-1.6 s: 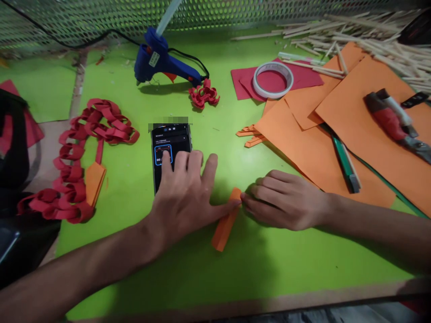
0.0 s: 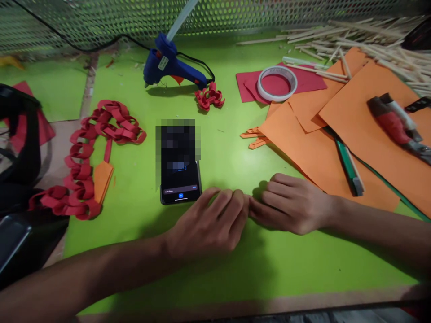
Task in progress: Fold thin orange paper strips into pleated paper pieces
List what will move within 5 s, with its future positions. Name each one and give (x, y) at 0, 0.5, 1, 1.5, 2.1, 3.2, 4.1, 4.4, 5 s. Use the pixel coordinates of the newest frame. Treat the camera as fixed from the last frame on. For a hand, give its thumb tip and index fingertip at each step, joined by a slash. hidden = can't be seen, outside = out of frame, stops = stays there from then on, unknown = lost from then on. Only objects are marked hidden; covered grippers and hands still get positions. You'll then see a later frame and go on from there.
folded orange paper strip: hidden (244, 198) (245, 205) (247, 217) stops
left hand: (241, 210)/(246, 196) (242, 224)/(248, 202) (245, 229)/(247, 204) (245, 230)/(246, 204) (240, 225)/(246, 202) (244, 232)/(237, 198) (248, 233)/(241, 196) (248, 233)/(240, 195) (251, 237)/(239, 191)
right hand: (252, 209)/(259, 206) (253, 212)/(256, 204) (251, 215)/(251, 197) stops

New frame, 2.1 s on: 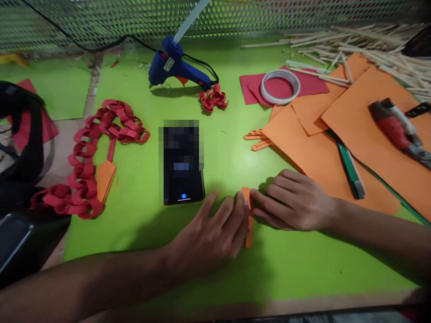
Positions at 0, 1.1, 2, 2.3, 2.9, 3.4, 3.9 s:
left hand: (242, 226)/(249, 204) (247, 233)/(240, 200) (250, 235)/(244, 197) (250, 234)/(243, 197) (254, 238)/(242, 192) (251, 240)/(239, 184) (249, 240)/(232, 172)

